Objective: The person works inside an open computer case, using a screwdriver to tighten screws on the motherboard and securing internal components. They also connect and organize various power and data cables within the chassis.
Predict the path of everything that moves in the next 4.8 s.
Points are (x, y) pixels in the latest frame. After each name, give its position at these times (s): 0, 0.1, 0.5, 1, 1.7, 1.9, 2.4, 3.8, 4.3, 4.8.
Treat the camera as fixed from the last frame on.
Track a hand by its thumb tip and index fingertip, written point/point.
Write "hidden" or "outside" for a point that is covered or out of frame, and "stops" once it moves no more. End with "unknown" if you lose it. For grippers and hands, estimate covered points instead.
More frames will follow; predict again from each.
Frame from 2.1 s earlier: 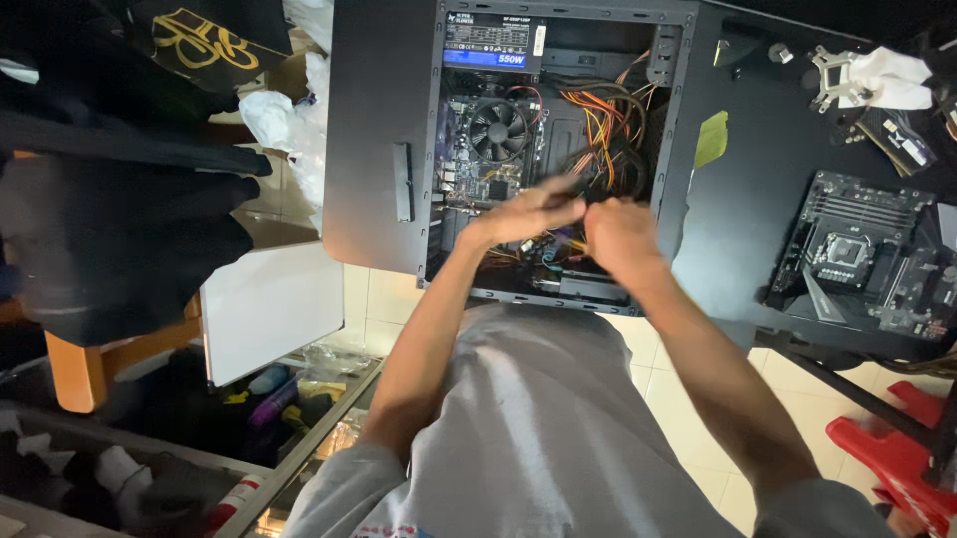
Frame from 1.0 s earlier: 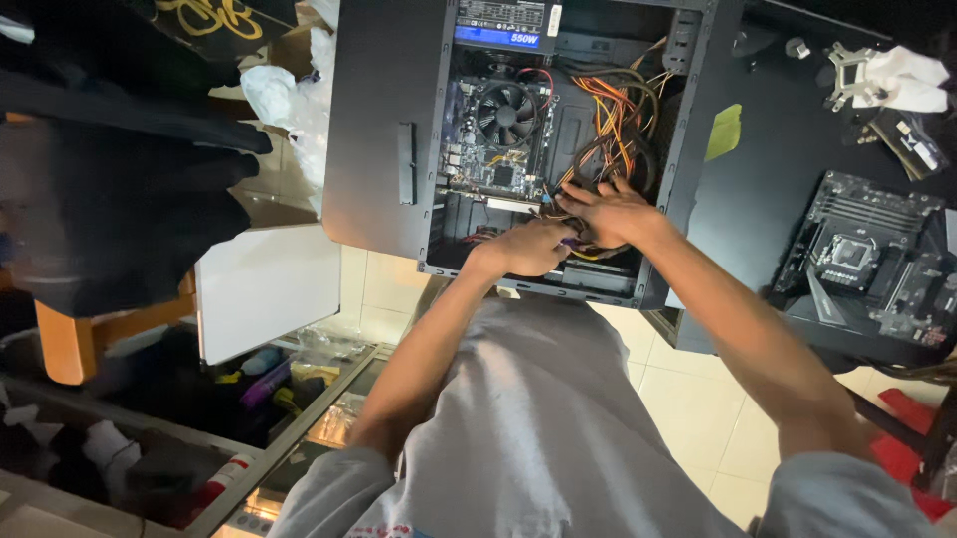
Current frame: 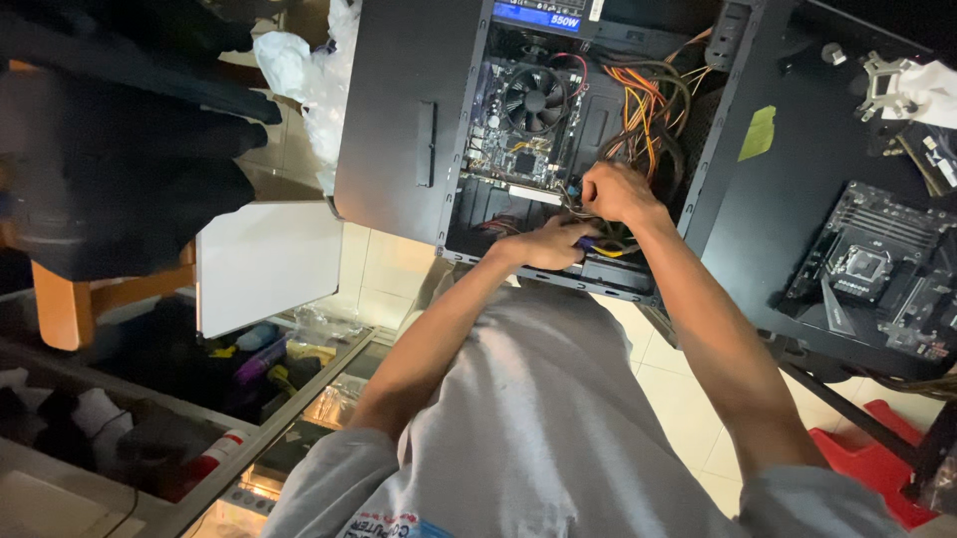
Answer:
green-handled screwdriver: hidden hidden hidden (706, 198) (805, 103) (498, 88) (420, 115) (748, 191) (731, 204) (731, 204)
left hand: (585, 250)/(599, 232) (581, 247)/(600, 226) (596, 188)/(611, 164) (743, 236)/(751, 215) (498, 131)/(502, 107) (396, 165)/(403, 132) (430, 178)/(438, 169) (783, 245)/(753, 198) (578, 171)/(580, 167) (523, 187)/(497, 183)
right hand: (584, 196)/(594, 204) (585, 204)/(584, 202) (625, 152)/(633, 128) (694, 220)/(713, 213) (783, 146)/(806, 117) (518, 117)/(521, 87) (406, 107)/(410, 81) (733, 211)/(734, 208) (618, 189)/(616, 181) (538, 189)/(532, 171)

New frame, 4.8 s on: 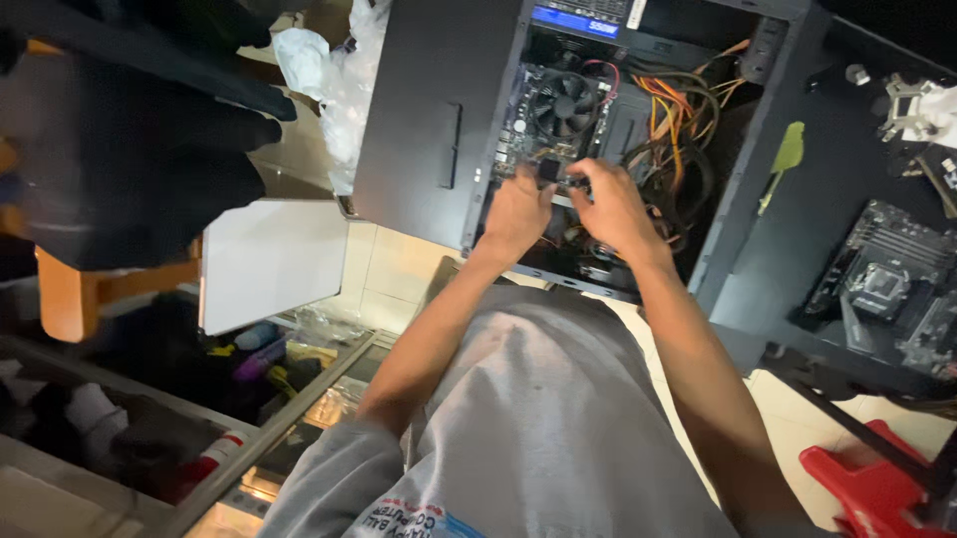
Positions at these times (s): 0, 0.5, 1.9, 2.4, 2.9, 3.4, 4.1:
bundle of multicolored power cables: (661, 164) (643, 178) (656, 174) (657, 172) (654, 180) stops
left hand: (556, 188)/(528, 184) (545, 176)/(544, 175) (561, 224)/(565, 216) (565, 242)/(563, 224) (557, 238)/(554, 223) (560, 233)/(562, 228) (579, 225)/(581, 217)
right hand: (574, 191)/(568, 172) (541, 228)/(558, 237) (582, 193)/(569, 184) (587, 183)/(574, 173) (574, 238)/(564, 223) (586, 244)/(591, 239) (605, 229)/(643, 232)

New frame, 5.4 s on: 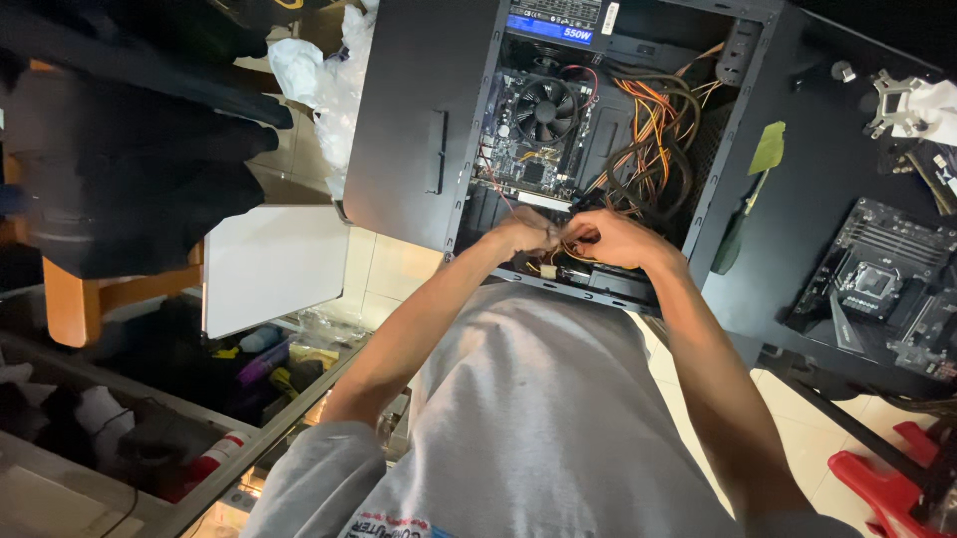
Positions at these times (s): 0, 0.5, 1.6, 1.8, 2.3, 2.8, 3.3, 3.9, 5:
left hand: (560, 240)/(553, 230) (531, 223)/(537, 209) (578, 257)/(573, 232) (576, 244)/(575, 235) (583, 240)/(584, 227) (572, 214)/(573, 215) (559, 232)/(552, 196) (566, 225)/(562, 218) (536, 218)/(533, 217)
right hand: (569, 248)/(558, 243) (591, 230)/(571, 241) (601, 197)/(592, 195) (587, 241)/(586, 207) (603, 211)/(596, 218) (580, 220)/(585, 226) (563, 221)/(569, 233) (596, 231)/(602, 230) (572, 206)/(573, 212)

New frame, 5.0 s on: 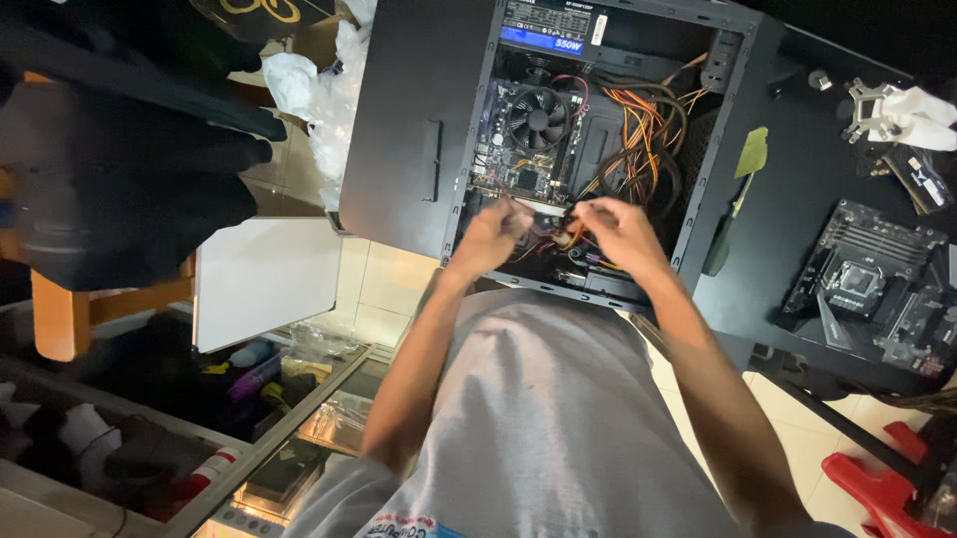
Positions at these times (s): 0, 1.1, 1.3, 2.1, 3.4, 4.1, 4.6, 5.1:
green-handled screwdriver: (730, 218) (730, 218) (730, 218) (730, 218) (730, 218) (743, 220) (857, 86) (658, 70)
left hand: (536, 222)/(533, 221) (495, 211)/(492, 175) (517, 219)/(539, 177) (515, 203)/(520, 193) (566, 211)/(569, 155) (741, 233)/(757, 213) (830, 61)/outside (628, 64)/(631, 44)
right hand: (573, 209)/(572, 216) (565, 219)/(565, 203) (570, 225)/(581, 209) (556, 178)/(561, 191) (575, 160)/(575, 169) (712, 244)/(744, 237) (862, 129)/(854, 102) (681, 91)/(667, 57)

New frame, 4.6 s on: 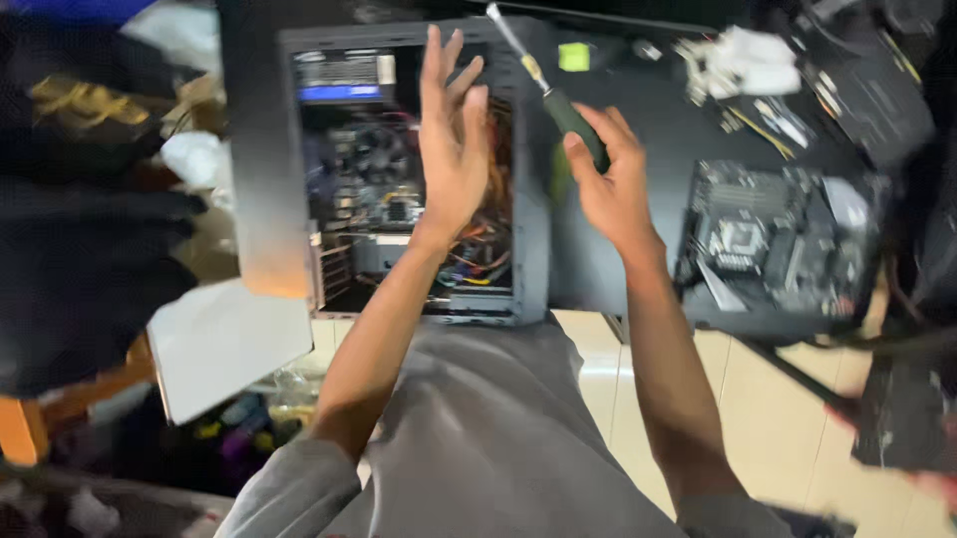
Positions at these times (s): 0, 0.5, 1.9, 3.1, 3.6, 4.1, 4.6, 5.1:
green-handled screwdriver: (550, 97) (359, 131) (385, 169) (384, 179) (370, 141) (375, 170) (372, 171) (372, 181)
left hand: (473, 98)/(430, 36) (309, 140)/(307, 121) (397, 246)/(394, 232) (398, 240)/(397, 235) (384, 237)/(396, 218) (390, 241)/(396, 235) (393, 244)/(396, 234) (395, 248)/(396, 234)
right hand: (572, 134)/(566, 107) (384, 145)/(360, 118) (375, 176)/(375, 165) (373, 185)/(377, 174) (349, 157)/(352, 138) (363, 177)/(367, 168) (356, 179)/(360, 172) (358, 187)/(365, 179)

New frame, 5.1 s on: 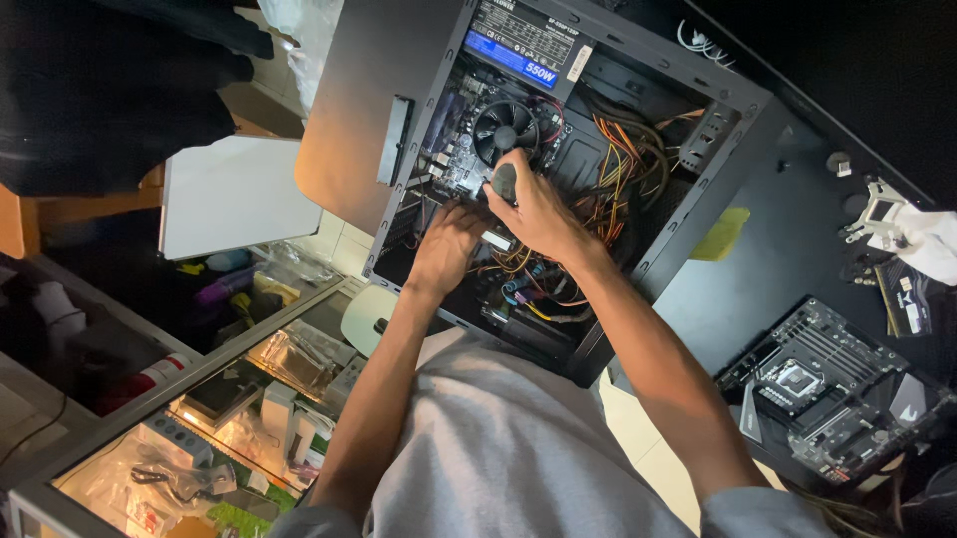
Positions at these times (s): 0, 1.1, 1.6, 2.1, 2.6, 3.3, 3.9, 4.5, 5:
green-handled screwdriver: (504, 182) (507, 180) (493, 182) (529, 174) (630, 253) (542, 172) (554, 185) (547, 183) (535, 182)
right hand: (490, 186)/(499, 179) (482, 188)/(496, 176) (475, 189)/(487, 176) (507, 169)/(517, 154) (654, 237)/(656, 213) (525, 170)/(530, 164) (541, 158)/(535, 187) (521, 164)/(524, 198) (510, 171)/(512, 194)

